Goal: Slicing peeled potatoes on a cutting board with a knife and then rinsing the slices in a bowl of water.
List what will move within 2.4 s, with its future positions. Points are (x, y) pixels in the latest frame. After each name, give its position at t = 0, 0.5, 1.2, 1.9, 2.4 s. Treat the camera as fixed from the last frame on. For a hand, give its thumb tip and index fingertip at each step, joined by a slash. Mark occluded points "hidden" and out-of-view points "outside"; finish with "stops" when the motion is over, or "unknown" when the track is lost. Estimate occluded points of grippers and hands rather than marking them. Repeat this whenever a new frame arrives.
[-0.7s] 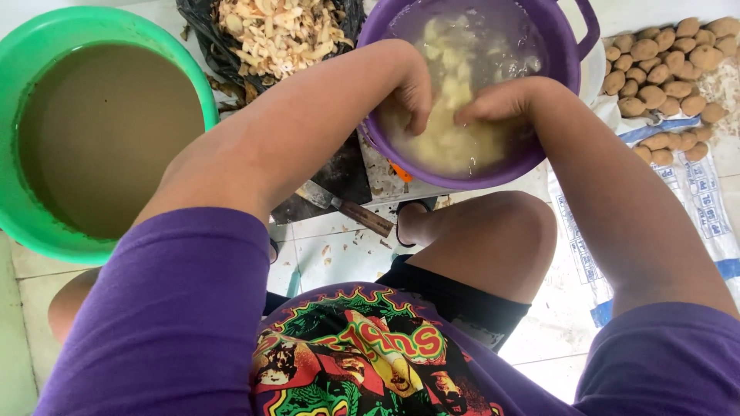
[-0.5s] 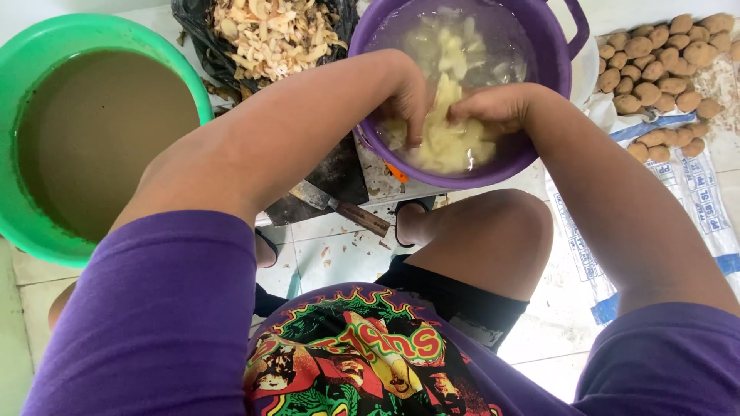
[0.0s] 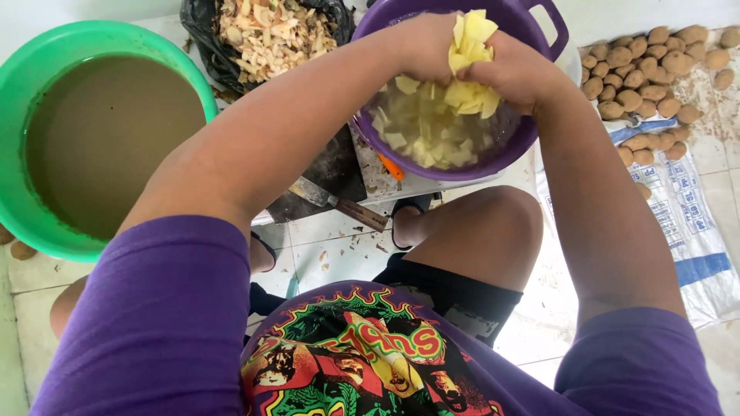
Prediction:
bunch of yellow potato slices: (471, 65) (449, 99) (430, 99) stops
left hand: (442, 94)/(470, 68) (413, 109)/(458, 45) (408, 112)/(440, 81) (383, 123)/(388, 89) (306, 227)/(302, 183)
right hand: (459, 76)/(452, 55) (457, 112)/(452, 78) (482, 86)/(477, 73) (462, 124)/(473, 137) (423, 140)/(444, 72)

